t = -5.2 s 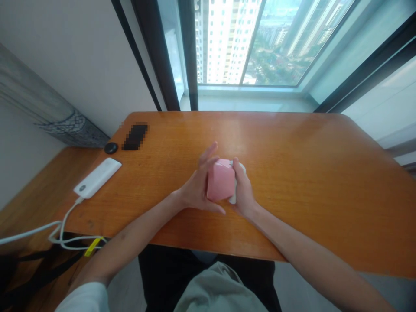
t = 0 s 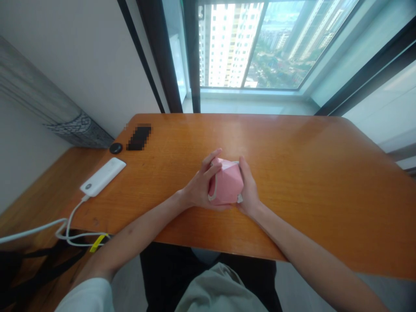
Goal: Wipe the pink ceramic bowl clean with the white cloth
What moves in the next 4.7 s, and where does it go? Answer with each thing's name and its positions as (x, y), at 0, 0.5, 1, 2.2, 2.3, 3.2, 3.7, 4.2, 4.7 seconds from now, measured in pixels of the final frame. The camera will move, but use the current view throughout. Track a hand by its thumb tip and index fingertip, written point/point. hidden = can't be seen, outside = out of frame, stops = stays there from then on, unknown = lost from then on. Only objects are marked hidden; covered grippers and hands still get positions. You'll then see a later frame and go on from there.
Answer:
pink faceted ceramic bowl: (226, 182) (219, 181) (222, 185) (216, 181) (215, 179) (215, 177) (217, 171) (216, 174) (220, 172)
white cloth: (240, 190) (233, 184) (233, 188) (229, 186) (225, 185) (225, 164) (225, 162) (222, 165) (228, 160)
left hand: (224, 218)/(220, 166) (221, 210)/(215, 159) (222, 220)/(232, 183) (218, 193)/(225, 166) (216, 188)/(225, 164) (222, 186)/(222, 167) (223, 184)/(220, 158) (222, 182)/(218, 168) (223, 183)/(219, 166)
right hand: (243, 158)/(221, 174) (230, 173)/(224, 190) (231, 159)/(215, 169) (218, 189)/(220, 197) (212, 190)/(219, 198) (219, 181)/(227, 151) (224, 172)/(227, 148) (218, 177)/(217, 154) (223, 175)/(219, 153)

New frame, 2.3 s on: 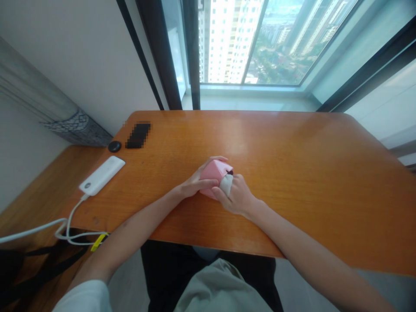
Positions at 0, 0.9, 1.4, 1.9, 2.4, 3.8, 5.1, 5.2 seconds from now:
pink faceted ceramic bowl: (216, 178) (216, 175) (218, 169) (217, 172) (221, 170) hidden (217, 172) (216, 172)
white cloth: (226, 184) (226, 162) (226, 160) (223, 163) (229, 158) (224, 172) (227, 165) (224, 165)
left hand: (217, 187)/(225, 162) (223, 185)/(223, 165) (224, 182)/(221, 156) (222, 180)/(219, 166) (223, 181)/(219, 164) (222, 183)/(220, 168) stops
right hand: (213, 188)/(219, 196) (219, 179)/(228, 149) (225, 170)/(228, 146) (219, 175)/(218, 152) (224, 173)/(220, 151) (219, 182)/(213, 161) (225, 171)/(218, 153) (223, 173)/(216, 155)

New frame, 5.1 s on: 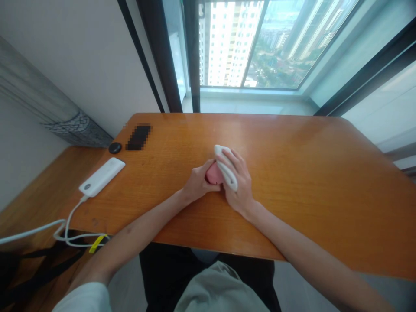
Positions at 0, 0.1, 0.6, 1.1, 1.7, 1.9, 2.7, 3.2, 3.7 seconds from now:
white cloth: (226, 167) (223, 167) (223, 169) (229, 161) (237, 161) (231, 163) (235, 164) (220, 173) (234, 164)
left hand: (220, 184)/(218, 165) (219, 184)/(218, 166) (218, 181)/(217, 169) (219, 181)/(218, 164) (224, 181)/(222, 158) (228, 186)/(224, 165) (223, 182)/(219, 161) stops
right hand: (224, 173)/(218, 155) (223, 174)/(216, 157) (220, 177)/(212, 158) (224, 172)/(217, 154) (237, 157)/(228, 149) (225, 169)/(220, 152) (231, 166)/(221, 151) (213, 179)/(205, 164) (226, 168)/(218, 150)

